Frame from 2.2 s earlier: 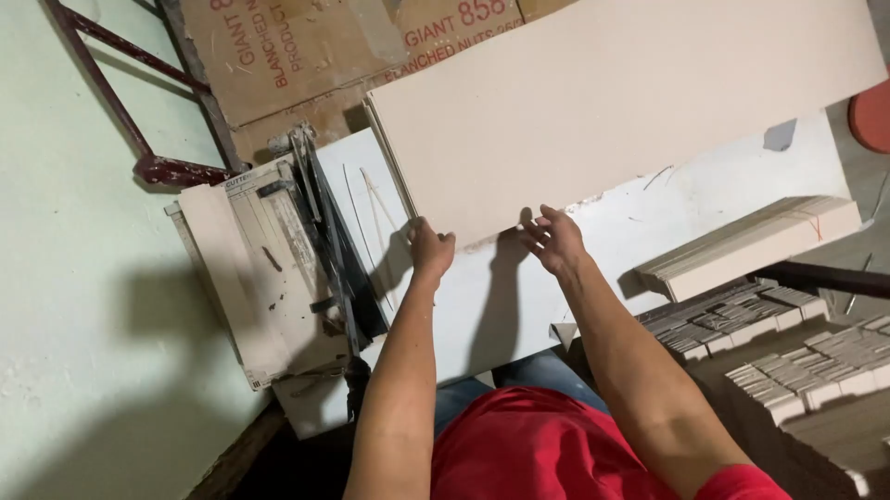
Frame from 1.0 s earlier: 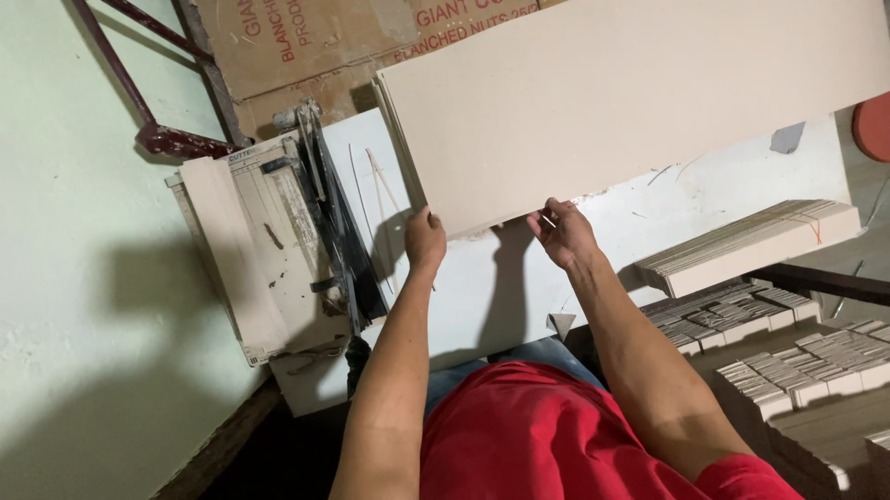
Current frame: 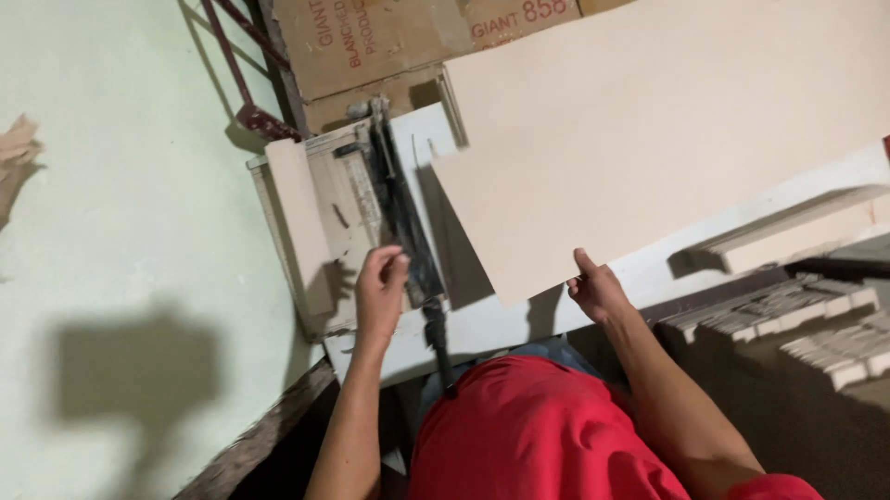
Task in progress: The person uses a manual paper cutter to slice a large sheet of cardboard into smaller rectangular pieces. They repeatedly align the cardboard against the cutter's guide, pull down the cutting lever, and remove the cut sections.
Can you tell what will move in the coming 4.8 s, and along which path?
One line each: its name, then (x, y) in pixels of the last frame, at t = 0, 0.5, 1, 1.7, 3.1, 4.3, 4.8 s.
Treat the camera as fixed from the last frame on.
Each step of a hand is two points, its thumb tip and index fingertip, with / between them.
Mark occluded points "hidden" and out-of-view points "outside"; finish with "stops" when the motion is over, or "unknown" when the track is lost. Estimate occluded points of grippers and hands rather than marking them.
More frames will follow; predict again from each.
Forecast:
large beige cardboard sheet: (681, 153) (635, 197) (595, 164) (560, 159) (577, 143) (573, 157) (563, 152)
left hand: (399, 256)/(399, 248) (377, 319)/(374, 308) (396, 263)/(386, 238) (411, 252)/(393, 198) (348, 272)/(352, 279) (412, 254)/(394, 200) (414, 257)/(398, 203)
right hand: (576, 250)/(576, 262) (521, 283)/(527, 291) (489, 264)/(491, 278) (483, 243)/(482, 263) (483, 265)/(491, 271) (487, 246)/(481, 267) (437, 328)/(448, 296)

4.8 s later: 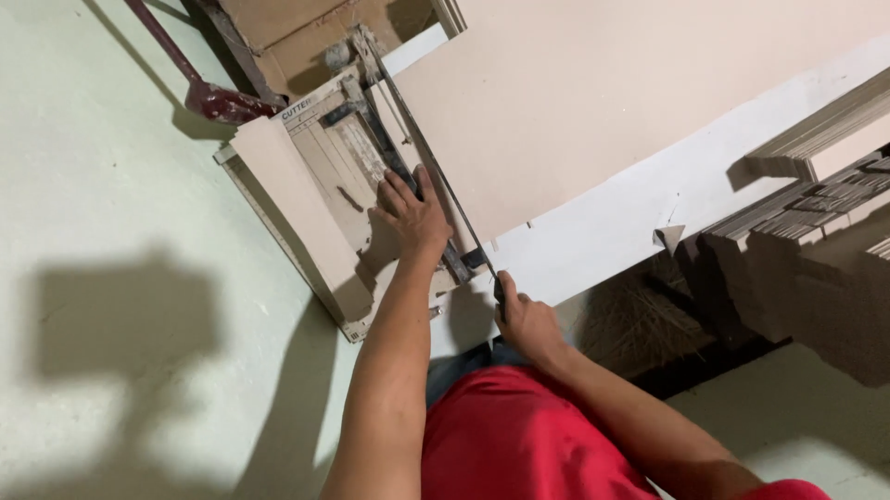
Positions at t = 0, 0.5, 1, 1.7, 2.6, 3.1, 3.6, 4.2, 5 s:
large beige cardboard sheet: (640, 76) (678, 75) (678, 75) (660, 75) (653, 69) (669, 58) (669, 58) (676, 61) (652, 51)
narrow cardboard strip: (421, 174) (425, 165) (413, 190) (299, 208) (298, 217) (298, 217) (298, 217) hidden hidden
narrow cardboard strip: hidden hidden hidden hidden hidden (421, 167) (397, 194) (297, 209) (297, 217)
left hand: (450, 231)/(418, 172) (449, 230)/(417, 171) (460, 263)/(457, 268) (361, 237)/(319, 192) (454, 234)/(417, 173) (447, 231)/(412, 171) (446, 271)/(454, 265) (336, 242)/(279, 219) (448, 232)/(411, 178)
right hand: (500, 310)/(502, 272) (505, 301)/(502, 264) (541, 245)/(532, 239) (556, 214)/(560, 221) (505, 313)/(503, 273) (505, 302)/(500, 260) (544, 241)/(538, 238) (585, 192)/(592, 201) (530, 235)/(539, 248)

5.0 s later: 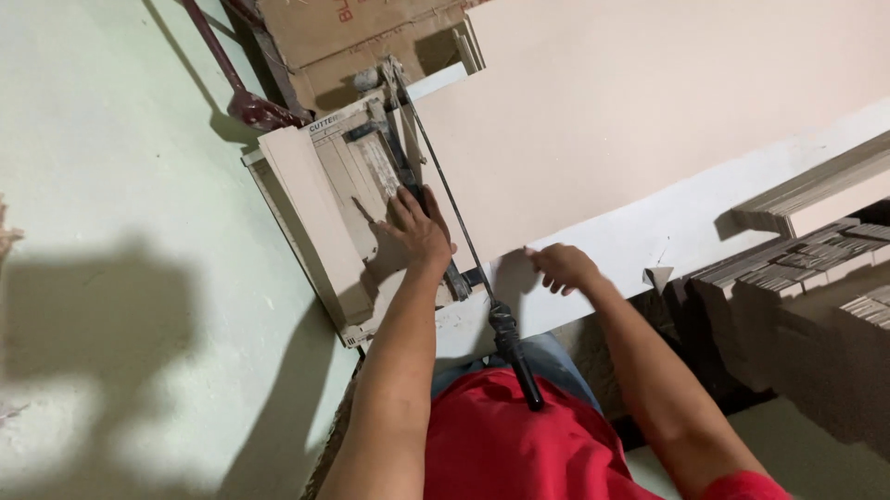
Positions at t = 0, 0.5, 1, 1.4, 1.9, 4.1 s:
large beige cardboard sheet: (647, 104) (641, 109) (660, 115) (660, 115) (662, 118) (616, 127)
narrow cardboard strip: hidden (433, 182) (431, 183) (367, 211) (315, 219) (316, 221)
left hand: (452, 249)/(422, 195) (456, 248)/(426, 190) (453, 247)/(435, 193) (431, 284)/(428, 282) (349, 235)/(276, 213) (467, 292)/(463, 293)
right hand: (528, 259)/(535, 272) (500, 324)/(501, 282) (486, 345)/(506, 286) (543, 260)/(543, 257) (575, 233)/(580, 242) (474, 263)/(477, 236)

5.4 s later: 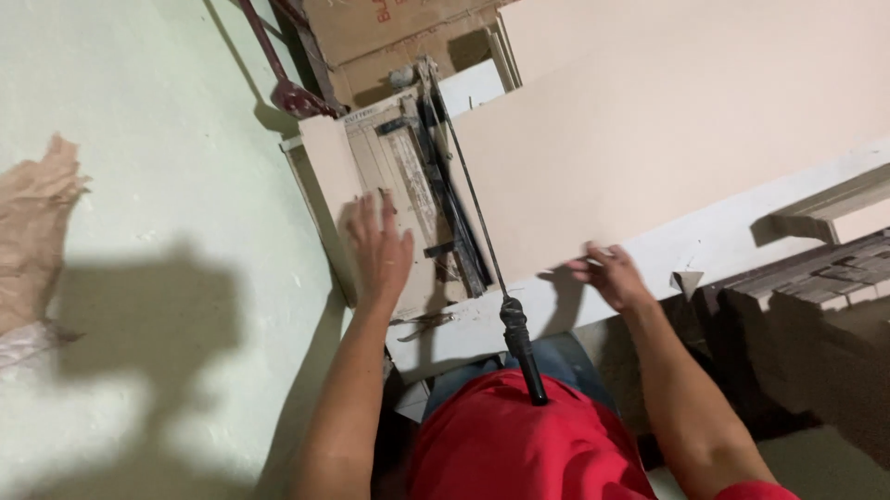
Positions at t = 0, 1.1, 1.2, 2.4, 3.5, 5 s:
large beige cardboard sheet: (667, 139) (665, 124) (665, 128) (657, 157) (654, 139) (665, 158)
narrow cardboard strip: hidden (459, 183) (457, 184) (346, 199) (341, 210) hidden
narrow cardboard strip: hidden hidden hidden hidden (456, 185) (338, 197)
left hand: (407, 231)/(385, 190) (472, 248)/(452, 194) (472, 247)/(452, 192) (371, 228)/(332, 190) (472, 243)/(452, 189) (376, 228)/(333, 187)
right hand: (591, 242)/(594, 250) (516, 326)/(514, 286) (514, 326)/(515, 285) (586, 259)/(592, 265) (513, 326)/(515, 288) (605, 256)/(612, 266)

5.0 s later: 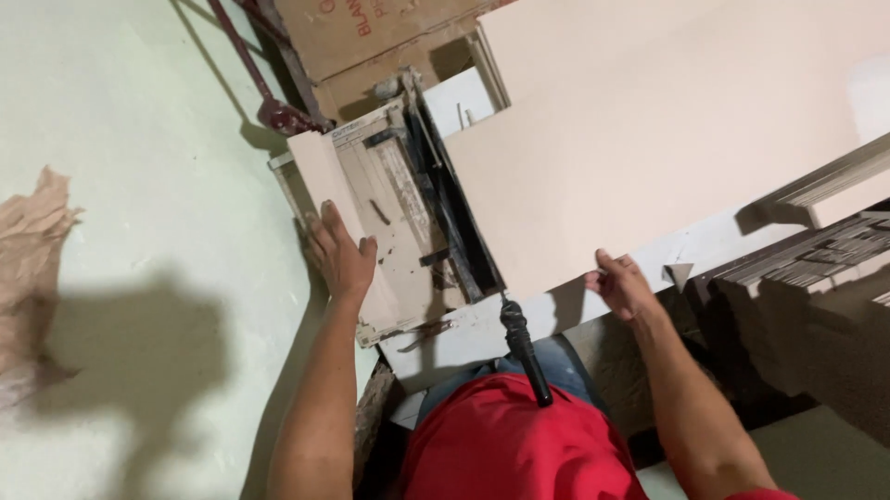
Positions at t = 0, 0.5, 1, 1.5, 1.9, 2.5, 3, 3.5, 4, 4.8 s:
large beige cardboard sheet: (654, 153) (625, 140) (624, 139) (637, 134) (637, 134) (611, 142) (608, 137) (613, 144) (623, 133) (602, 146)
narrow cardboard strip: hidden hidden hidden (453, 193) (347, 215) (333, 201) (337, 213) (337, 213) (337, 213) hidden
narrow cardboard strip: hidden hidden hidden hidden hidden hidden hidden (450, 187) (386, 217) (344, 210)
left hand: (373, 236)/(328, 198) (471, 249)/(446, 194) (472, 253)/(446, 197) (467, 251)/(468, 237) (402, 271)/(401, 270) (387, 228)/(350, 188) (470, 252)/(445, 195) (471, 251)/(448, 193) (435, 281)/(434, 277) (361, 224)/(310, 201)
right hand: (601, 252)/(608, 261) (553, 240)/(551, 251) (503, 340)/(510, 292) (516, 323)/(525, 282) (585, 225)/(596, 235) (561, 239)/(563, 244) (522, 276)/(531, 257) (513, 326)/(516, 287) (567, 235)/(587, 239) (555, 243)/(555, 255)

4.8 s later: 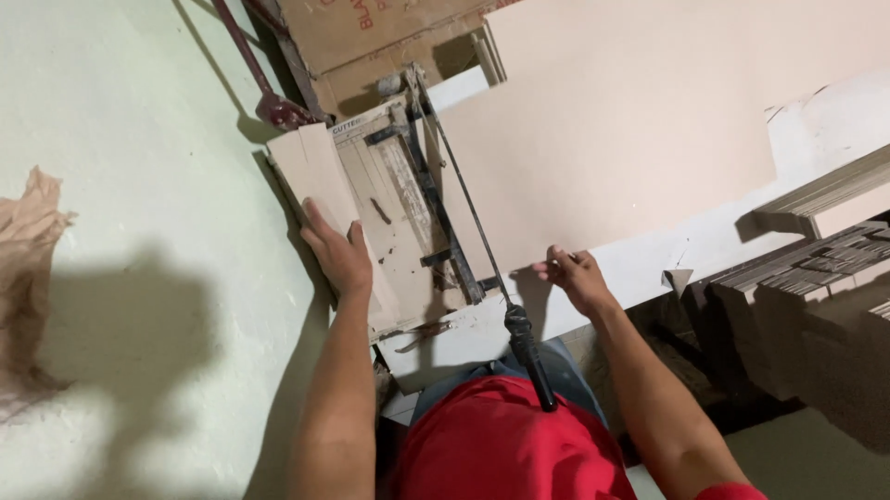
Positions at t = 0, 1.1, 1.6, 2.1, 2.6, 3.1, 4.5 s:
large beige cardboard sheet: (605, 153) (602, 148) (617, 150) (618, 147) (591, 161) (586, 152) (611, 142)
narrow cardboard strip: hidden hidden (449, 197) (341, 212) (338, 209) (336, 221) hidden
left hand: (358, 226)/(307, 202) (468, 253)/(444, 201) (468, 257)/(474, 236) (381, 263)/(382, 251) (370, 234)/(327, 201) (467, 253)/(441, 194) (383, 266)/(378, 255)
right hand: (554, 249)/(554, 260) (504, 347)/(513, 297) (512, 335)/(524, 295) (578, 231)/(580, 242) (552, 255)/(549, 265) (534, 265)/(533, 274) (575, 255)/(580, 256)

